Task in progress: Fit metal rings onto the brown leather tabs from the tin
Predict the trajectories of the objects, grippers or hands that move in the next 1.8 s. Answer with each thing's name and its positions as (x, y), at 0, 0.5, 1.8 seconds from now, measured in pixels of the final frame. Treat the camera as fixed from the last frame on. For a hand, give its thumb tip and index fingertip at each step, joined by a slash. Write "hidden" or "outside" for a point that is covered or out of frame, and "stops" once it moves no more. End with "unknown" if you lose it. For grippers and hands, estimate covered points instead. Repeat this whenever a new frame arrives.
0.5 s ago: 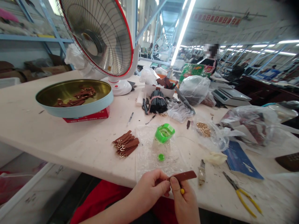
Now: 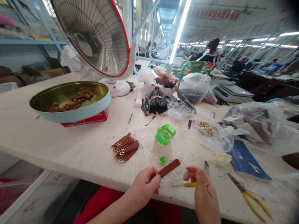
yellow-handled awl: (190, 185) (186, 165) (203, 198)
brown leather tab: (169, 169) (163, 159) (168, 170)
left hand: (161, 178)/(159, 182) (155, 164)/(154, 173) (156, 179)/(155, 182)
right hand: (199, 171)/(188, 172) (185, 155)/(181, 159) (205, 183)/(194, 185)

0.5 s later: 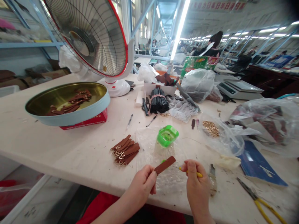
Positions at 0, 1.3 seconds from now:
yellow-handled awl: (191, 172) (213, 218)
brown leather tab: (164, 166) (170, 181)
left hand: (156, 172)/(155, 181) (157, 191)/(156, 193)
right hand: (189, 161)/(184, 165) (215, 200)/(200, 199)

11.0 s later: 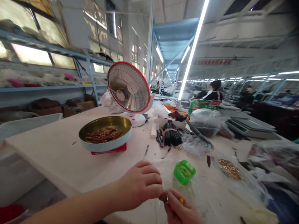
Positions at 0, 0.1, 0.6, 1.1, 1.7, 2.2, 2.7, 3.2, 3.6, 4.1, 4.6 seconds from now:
yellow-handled awl: (181, 202) (183, 210) outside outside outside outside outside outside (207, 207) outside outside
brown leather tab: (164, 196) (165, 208) (201, 198) (197, 199) (197, 203) (197, 209) (196, 213) (185, 199) (182, 190) (192, 203) (191, 212)
left hand: (160, 194)/(163, 196) (166, 199)/(169, 202) (190, 221)/(183, 220) (184, 217)/(183, 223) outside outside (184, 223)/outside (178, 209)/(176, 218) (173, 201)/(172, 208) (185, 216)/(182, 223) (177, 221)/outside
right hand: (167, 192)/(160, 205) (167, 202)/(162, 209) (194, 208)/(190, 214) (189, 209)/(184, 209) (191, 215)/(188, 218) (189, 219)/(187, 216) (186, 217)/(182, 219) (221, 208)/(211, 214) (202, 194)/(199, 204) (235, 210)/outside outside

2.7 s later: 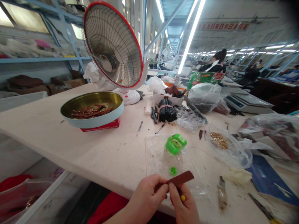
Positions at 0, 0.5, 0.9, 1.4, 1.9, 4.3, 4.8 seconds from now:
yellow-handled awl: (183, 198) (203, 186) (192, 172) (207, 189) (216, 204) hidden (182, 195)
brown leather tab: (180, 180) (170, 170) (167, 164) (174, 171) (173, 177) (140, 159) (140, 159)
brown leather tab: hidden hidden hidden hidden hidden (181, 173) (184, 178)
left hand: (168, 186)/(170, 190) (164, 175)/(162, 182) (160, 168)/(159, 174) (170, 180)/(166, 186) (162, 185)/(161, 189) (166, 188)/(163, 184) (165, 188)/(161, 194)
right hand: (170, 182)/(167, 183) (205, 173)/(195, 177) (189, 162)/(185, 169) (222, 175)/(208, 188) (234, 192)/(215, 199) unknown

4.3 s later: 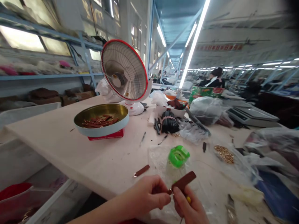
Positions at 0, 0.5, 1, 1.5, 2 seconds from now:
yellow-handled awl: hidden (185, 207) (183, 203) (187, 211) (200, 200)
brown leather tab: (184, 182) (187, 189) (177, 187) (186, 196) (175, 182)
left hand: (170, 196)/(166, 193) (169, 199)/(164, 205) (172, 208)/(164, 201) (171, 203)/(163, 198) (164, 191)/(163, 189)

